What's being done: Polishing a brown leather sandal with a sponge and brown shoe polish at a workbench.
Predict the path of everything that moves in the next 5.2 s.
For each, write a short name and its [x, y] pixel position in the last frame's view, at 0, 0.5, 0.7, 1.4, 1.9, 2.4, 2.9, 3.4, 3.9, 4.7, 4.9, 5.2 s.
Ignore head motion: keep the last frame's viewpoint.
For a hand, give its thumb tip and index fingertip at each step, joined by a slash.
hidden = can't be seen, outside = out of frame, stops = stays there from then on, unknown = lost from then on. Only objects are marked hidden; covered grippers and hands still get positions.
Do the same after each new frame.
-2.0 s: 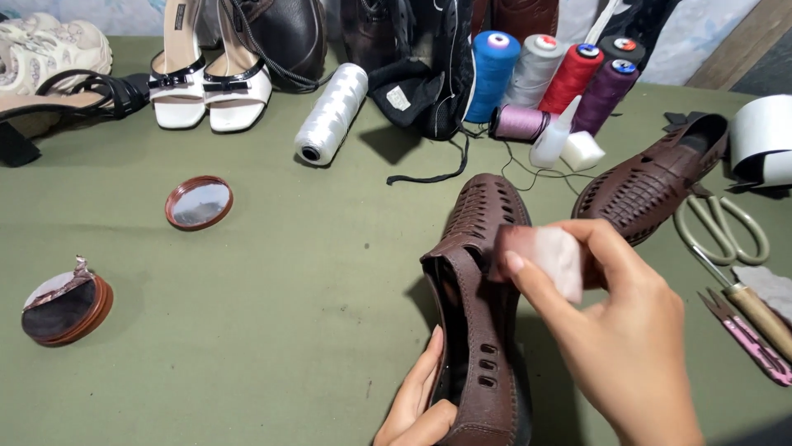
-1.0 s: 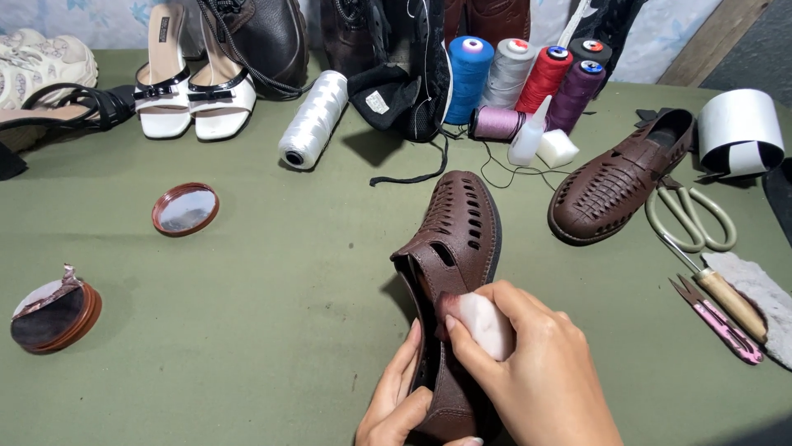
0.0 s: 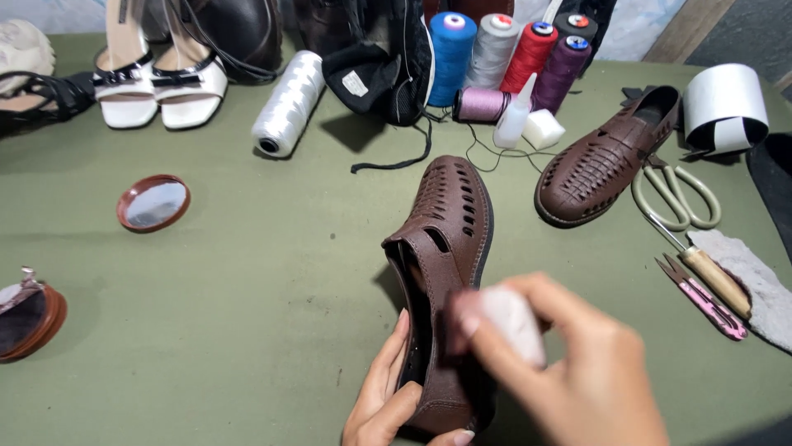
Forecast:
brown leather sandal: [442, 285] [437, 292] [429, 277] [444, 284] [443, 285] [435, 282] [439, 286] [435, 286] [422, 275] [442, 287] [438, 286] [416, 284]
polish-stained white sponge: [497, 325] [464, 235] [460, 301] [490, 348] [476, 208] [469, 317] [474, 380] [472, 197] [451, 316] [506, 154] [483, 164] [457, 286]
left hand: [469, 429]/[410, 321] [430, 388]/[408, 320] [410, 390]/[407, 322] [429, 384]/[417, 317] [434, 387]/[412, 319] [468, 430]/[437, 355] [418, 388]/[411, 320] [430, 396]/[425, 336] [412, 378]/[408, 315] [467, 428]/[411, 433] [466, 413]/[397, 432] [466, 434]/[441, 363]
right hand: [465, 326]/[473, 321] [441, 230]/[448, 240] [436, 294]/[450, 308] [455, 343]/[465, 351] [450, 200]/[477, 225] [447, 314]/[469, 324] [447, 369]/[461, 383] [450, 189]/[466, 202] [434, 310]/[460, 327] [481, 150]/[504, 164] [462, 163]/[487, 185] [433, 285]/[460, 295]

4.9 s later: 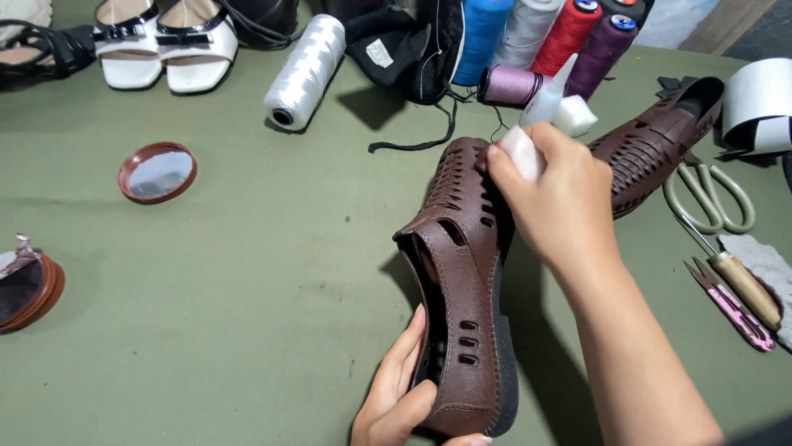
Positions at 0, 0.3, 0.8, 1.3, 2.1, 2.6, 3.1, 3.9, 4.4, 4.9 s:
brown leather sandal: [462, 282] [436, 278] [447, 275] [447, 276] [461, 280] [461, 266] [478, 278] [478, 278] [448, 273] [457, 273]
polish-stained white sponge: [517, 152] [483, 284] [490, 400] [479, 414] [499, 194] [442, 356] [510, 399] [542, 176] [493, 307] [505, 412]
left hand: [488, 420]/[412, 434] [484, 440]/[458, 363] [433, 374]/[423, 314] [433, 373]/[420, 312] [445, 399]/[432, 316] [446, 387]/[427, 313] [453, 416]/[440, 432] [453, 395]/[438, 319] [452, 375]/[429, 320] [461, 405]/[452, 333]
right hand: [495, 151]/[519, 176] [457, 281]/[485, 294] [485, 379]/[490, 394] [481, 396]/[482, 413] [481, 192]/[511, 208] [441, 348]/[462, 363] [482, 389]/[496, 389] [515, 166]/[530, 192] [470, 306]/[487, 313] [487, 402]/[492, 402]

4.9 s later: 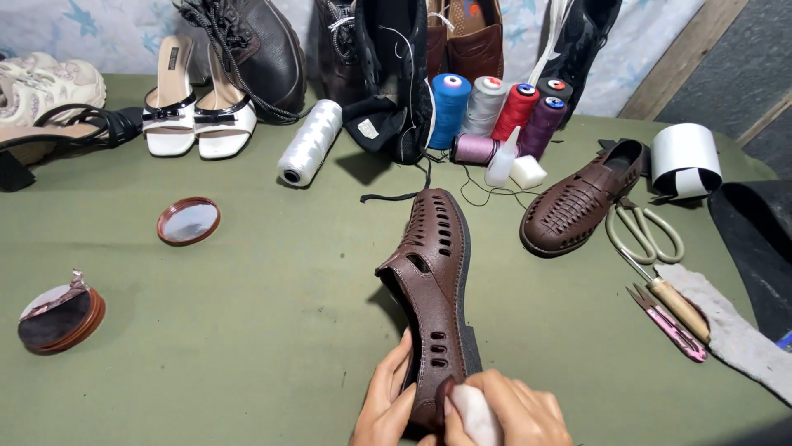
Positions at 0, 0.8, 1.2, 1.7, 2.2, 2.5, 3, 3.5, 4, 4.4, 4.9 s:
brown leather sandal: [431, 300] [435, 306] [413, 304] [427, 300] [431, 303] [431, 307] [432, 308] [425, 300] [427, 301] [434, 302] [414, 303]
polish-stained white sponge: [469, 410] [470, 199] [441, 277] [465, 366] [477, 411] [522, 377] [456, 196] [448, 351] [466, 404] [443, 185] [425, 273]
left hand: [436, 414]/[428, 352] [455, 431]/[410, 351] [455, 435]/[442, 375] [439, 429]/[447, 367] [447, 424]/[439, 369] [460, 433]/[446, 374] [462, 431]/[444, 387] [452, 432]/[438, 360] [423, 383]/[409, 339] [432, 387]/[415, 337] [429, 390]/[409, 343]
right hand: [454, 403]/[458, 402] [454, 193]/[476, 216] [426, 275]/[450, 292] [446, 358]/[470, 365] [464, 395]/[473, 406] [492, 364]/[495, 369] [439, 195]/[468, 213] [431, 346]/[457, 354] [445, 384]/[460, 381] [424, 190]/[449, 181] [416, 278]/[441, 285]

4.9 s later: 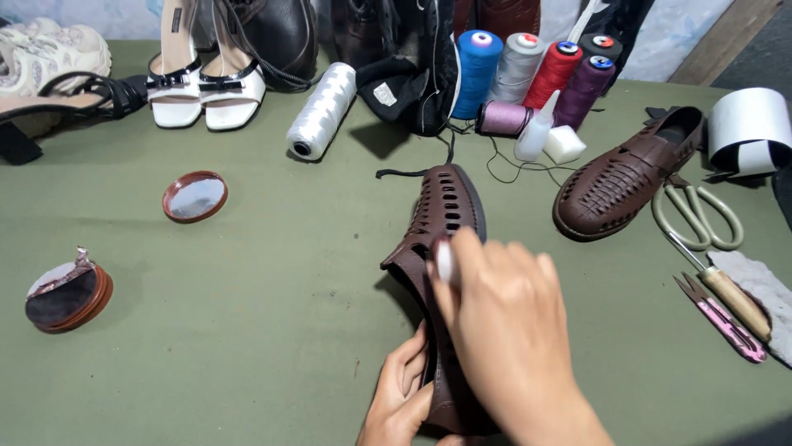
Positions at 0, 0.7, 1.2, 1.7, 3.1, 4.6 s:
brown leather sandal: [431, 287] [438, 288] [452, 291] [469, 292] [473, 281] [469, 289]
polish-stained white sponge: [444, 259] [466, 368] [460, 189] [472, 140] [498, 387] [502, 362]
left hand: [446, 383]/[425, 329] [444, 372]/[425, 327] [455, 381]/[428, 327] [462, 390]/[437, 332] [453, 387]/[446, 325] [481, 428]/[455, 416]
right hand: [434, 264]/[462, 273] [469, 362]/[481, 378] [441, 195]/[469, 203] [455, 148]/[477, 156] [483, 375]/[482, 376] [477, 362]/[488, 358]

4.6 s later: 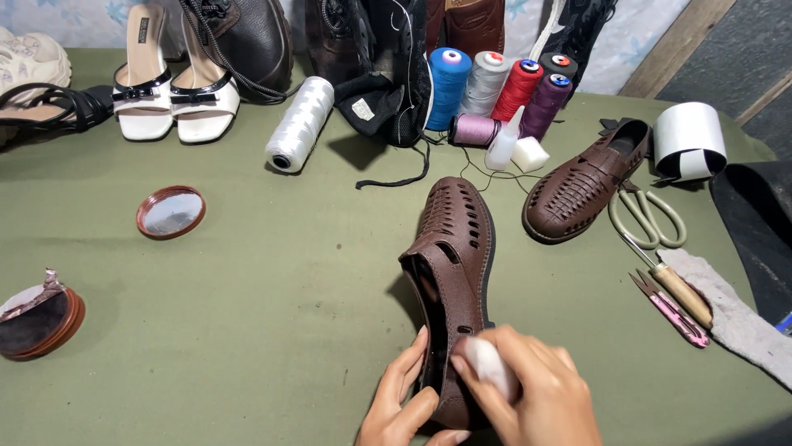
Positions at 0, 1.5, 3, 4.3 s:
polish-stained white sponge: [484, 363] [483, 362] [483, 332] [470, 408]
left hand: [467, 427]/[441, 418] [460, 426]/[436, 355] [468, 424]/[424, 432] [423, 406]/[428, 336]
right hand: [460, 364]/[470, 360] [458, 367]/[466, 353] [467, 339]/[477, 332] [456, 409]/[457, 386]

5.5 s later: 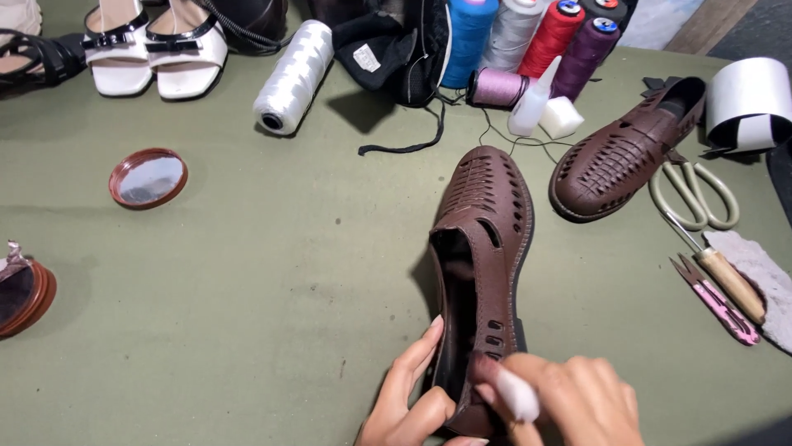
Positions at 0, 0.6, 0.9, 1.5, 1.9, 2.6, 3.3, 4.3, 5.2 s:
brown leather sandal: [480, 282] [470, 284] [475, 279] [473, 283] [466, 282] [481, 286] [470, 282] [469, 284] [426, 271]
polish-stained white sponge: [506, 387] [486, 354] [466, 424] [500, 338] [494, 302] [498, 428] [496, 316] [606, 383] [538, 371]
left hand: [465, 424]/outside [436, 420]/[436, 328] [440, 406]/[440, 336] [444, 411]/[442, 336] [438, 416]/[440, 330] [459, 422]/[455, 358] [481, 436]/outside [472, 422]/[448, 350] [437, 365]/[455, 334]
right hand: [492, 394]/[490, 367] [473, 350]/[472, 327] [465, 431]/[466, 420] [487, 328]/[486, 324] [490, 304]/[484, 289] [458, 417]/[467, 405] [493, 318]/[486, 306] [680, 384]/[592, 339] [517, 389]/[547, 333]

